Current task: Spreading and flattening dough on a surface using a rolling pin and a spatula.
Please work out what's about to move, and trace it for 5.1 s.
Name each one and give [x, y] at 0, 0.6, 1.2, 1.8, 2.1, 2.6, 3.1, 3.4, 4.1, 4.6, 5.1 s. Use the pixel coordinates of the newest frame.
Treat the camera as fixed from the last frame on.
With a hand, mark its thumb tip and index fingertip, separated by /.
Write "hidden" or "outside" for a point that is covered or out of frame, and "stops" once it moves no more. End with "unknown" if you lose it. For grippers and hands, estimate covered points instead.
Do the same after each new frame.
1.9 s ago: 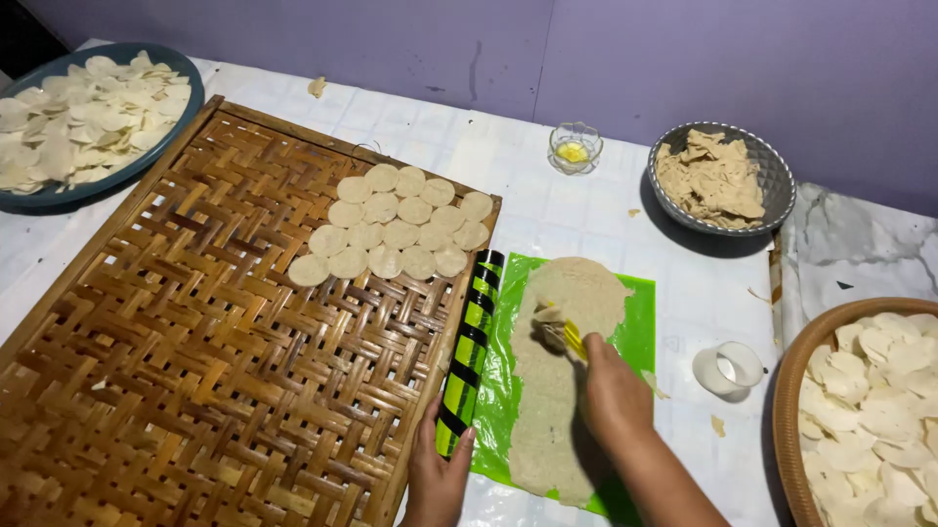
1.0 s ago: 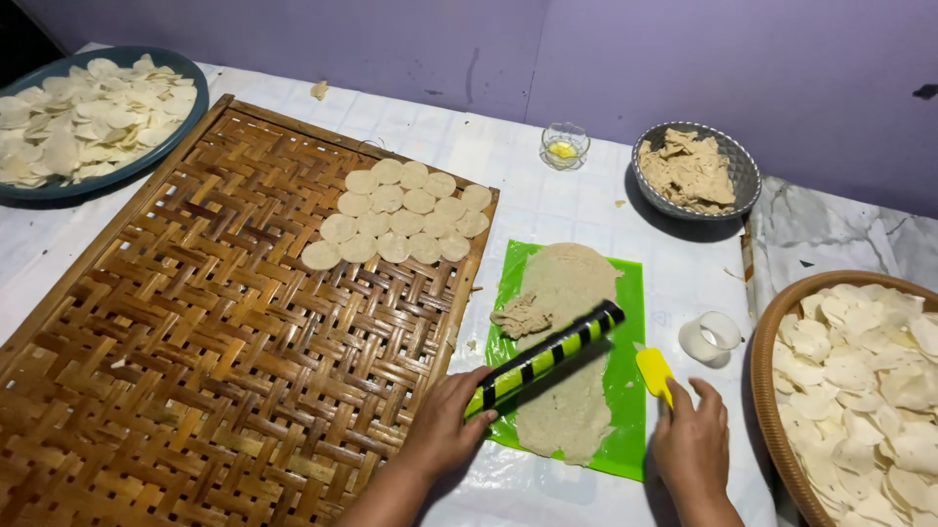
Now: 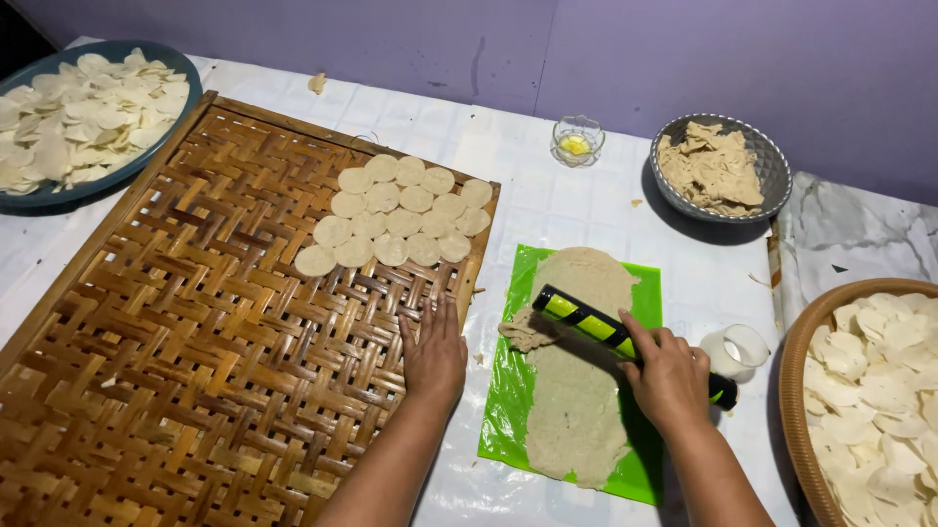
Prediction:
black and green striped rolling pin: [633, 347] [586, 345] [579, 312] [578, 317] [576, 321] [573, 337] [573, 369] [573, 344] [576, 373] [570, 406] [568, 413]
left hand: [461, 340]/[451, 304] [523, 335]/[518, 304] [522, 276]/[512, 253] [519, 277]/[507, 254] [513, 295]/[505, 271] [525, 285]/[520, 253] [518, 353]/[507, 313] [523, 300]/[515, 270] [520, 316]/[509, 283] [509, 377]/[503, 339] [503, 368]/[500, 326]
right hand: [625, 370]/[623, 318] [570, 359]/[568, 314] [563, 284]/[576, 259] [556, 292]/[578, 269] [551, 316]/[573, 281] [588, 291]/[604, 268] [580, 367]/[605, 327] [584, 302]/[596, 276] [591, 317]/[607, 293] [584, 379]/[593, 346] [590, 370]/[600, 340]

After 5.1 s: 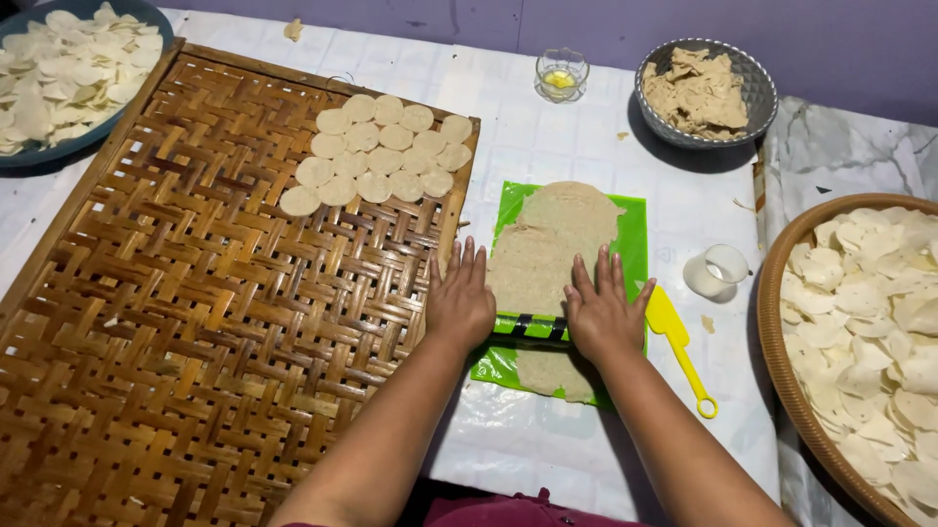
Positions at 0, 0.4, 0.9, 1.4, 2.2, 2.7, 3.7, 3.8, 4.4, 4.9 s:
black and green striped rolling pin: [548, 328] [544, 351] [549, 382] [547, 341] [546, 269] [544, 243] [548, 228] [547, 226] [548, 188] [559, 157]
left hand: [485, 288]/[481, 251] [482, 327]/[475, 292] [475, 393]/[473, 351] [476, 339]/[493, 313] [510, 225]/[499, 197] [490, 195]/[487, 168] [506, 185]/[493, 161] [505, 189]/[492, 168] [506, 146]/[492, 135] [491, 114]/[484, 91]
right hand: [567, 285]/[579, 260] [561, 324]/[572, 290] [569, 404]/[582, 357] [598, 371]/[579, 332] [547, 242]/[565, 218] [547, 235]/[560, 208] [527, 251]/[541, 214] [526, 250]/[543, 211] [537, 147]/[553, 137] [569, 186]/[570, 155]

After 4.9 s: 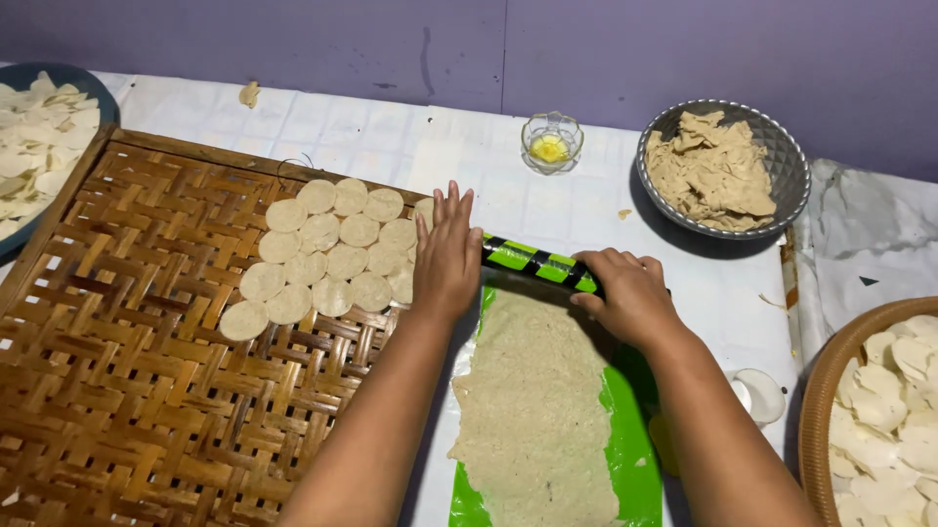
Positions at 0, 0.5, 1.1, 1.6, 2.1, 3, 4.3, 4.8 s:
black and green striped rolling pin: [563, 271] [545, 331] [547, 275] [552, 274] [544, 253] [479, 311] [461, 311] [476, 304]
yellow plastic spatula: [667, 451] [667, 451] [681, 459] [694, 466] [684, 448] [577, 278] [574, 247] [553, 269]
left hand: [477, 227]/[469, 192] [499, 312]/[486, 277] [510, 214]/[487, 198] [519, 255]/[513, 236] [518, 282]/[510, 249] [475, 356]/[467, 345] [458, 354]/[448, 339] [482, 336]/[462, 332]
right hand: [576, 301]/[576, 260] [535, 339]/[553, 296] [562, 215]/[577, 194] [697, 477]/[727, 451] [688, 476]/[693, 455] [570, 282]/[572, 283] [579, 251]/[580, 249] [552, 268]/[562, 260]

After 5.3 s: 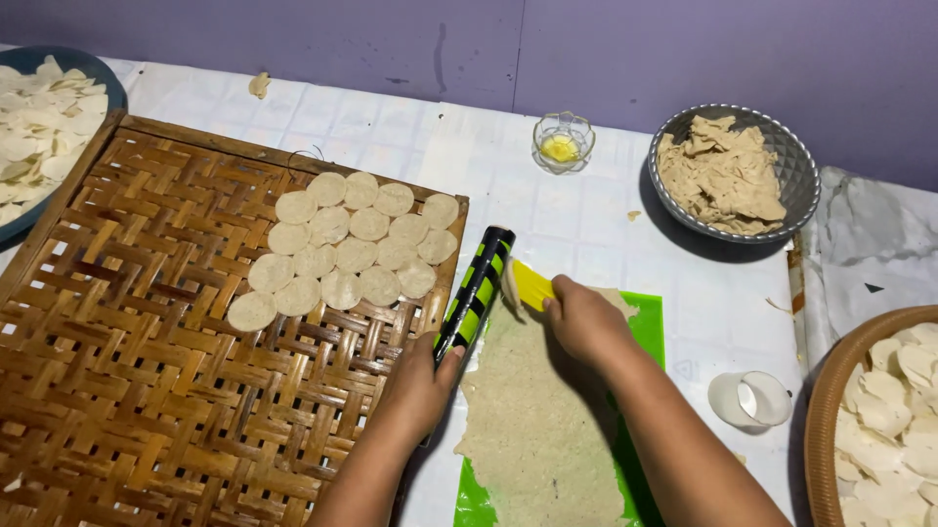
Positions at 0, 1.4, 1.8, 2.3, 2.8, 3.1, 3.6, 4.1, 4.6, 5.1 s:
black and green striped rolling pin: [463, 325] [552, 306] [557, 318] [556, 294] [567, 273] [588, 322] [572, 357] [574, 361] stops
yellow plastic spatula: [547, 297] [597, 451] [597, 451] [597, 451] [597, 451] [597, 451] [597, 451] [601, 441] [708, 504] [710, 493]
left hand: [455, 353]/[444, 345] [506, 268]/[489, 239] [503, 291]/[483, 258] [505, 243]/[484, 218] [487, 192]/[473, 175] [512, 236]/[494, 208] [506, 325]/[496, 286] [516, 347]/[514, 324] [512, 372]/[517, 330] [522, 287]/[520, 256]
right hand: [550, 301]/[556, 305] [544, 291]/[551, 265] [546, 313]/[562, 274] [548, 261]/[568, 235] [567, 298]/[569, 261] [585, 345]/[581, 303] [566, 344]/[577, 312] [628, 493]/[654, 488] outside [630, 324]/[633, 304]

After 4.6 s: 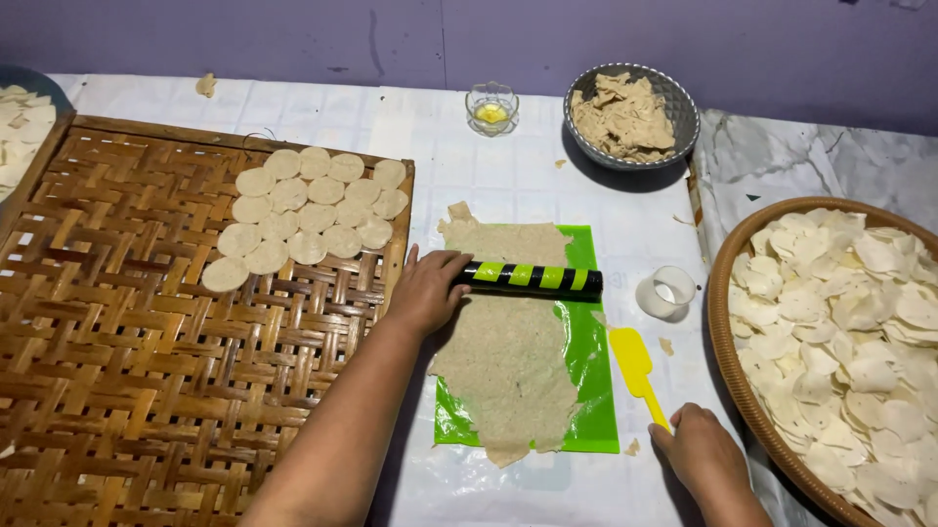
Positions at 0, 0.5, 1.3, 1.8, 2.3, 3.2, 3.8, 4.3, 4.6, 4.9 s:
black and green striped rolling pin: [516, 277] [513, 276] [516, 303] [519, 332] [518, 359] [515, 403] [518, 446] [512, 470] [526, 400] [544, 362]
left hand: [468, 287]/[468, 254] [467, 215]/[463, 194] [469, 280]/[457, 253] [456, 294]/[446, 261] [449, 301]/[429, 269] [448, 385]/[437, 347] [448, 480]/[441, 433] [418, 493]/[444, 433] [465, 411]/[467, 382] [496, 340]/[482, 316]
right hand: [656, 432]/[679, 432] [556, 233]/[556, 219] [517, 285]/[539, 257] [522, 291]/[530, 265] [530, 294]/[548, 263] [530, 371]/[538, 336] [542, 463]/[554, 407] [574, 492]/[557, 449] [577, 418]/[568, 374] [552, 351]/[563, 316]

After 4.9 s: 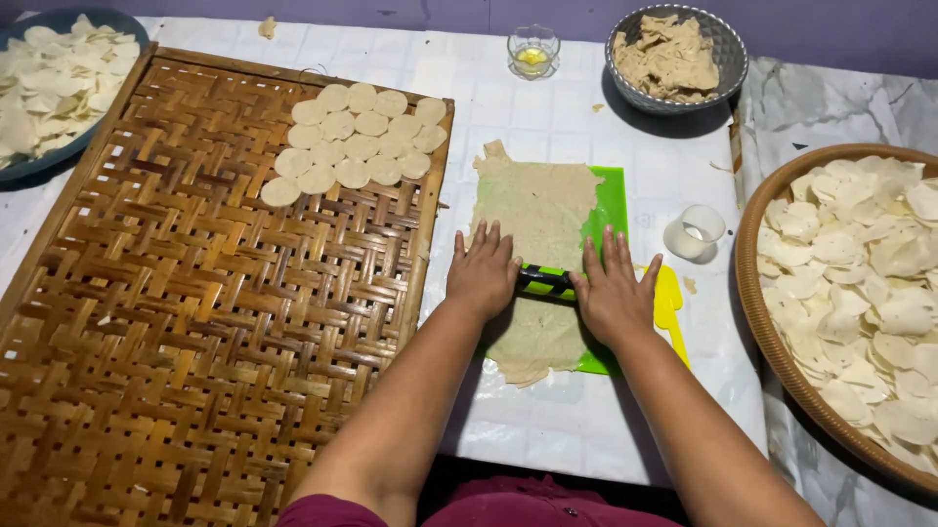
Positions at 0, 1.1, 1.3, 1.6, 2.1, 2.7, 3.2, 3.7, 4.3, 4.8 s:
black and green striped rolling pin: [564, 284] [559, 375] [560, 372] [543, 395] [493, 396] [495, 395] [538, 399] stops
yellow plastic spatula: [671, 318] [669, 330] [674, 333] [630, 283] [504, 268] [503, 323] [507, 266] [503, 284] [518, 280] [507, 311]
left hand: [520, 258]/[509, 240] [503, 382]/[503, 344] [504, 387]/[502, 351] [487, 408]/[484, 371] stops
right hand: [573, 272]/[587, 244] [667, 360]/[677, 341] [680, 365]/[695, 339] [617, 304]/[620, 303] [494, 277]/[505, 280] [496, 335]/[507, 338] [511, 265]/[517, 268] [508, 280]/[513, 281] [520, 285]/[526, 289] [509, 316]/[519, 328]

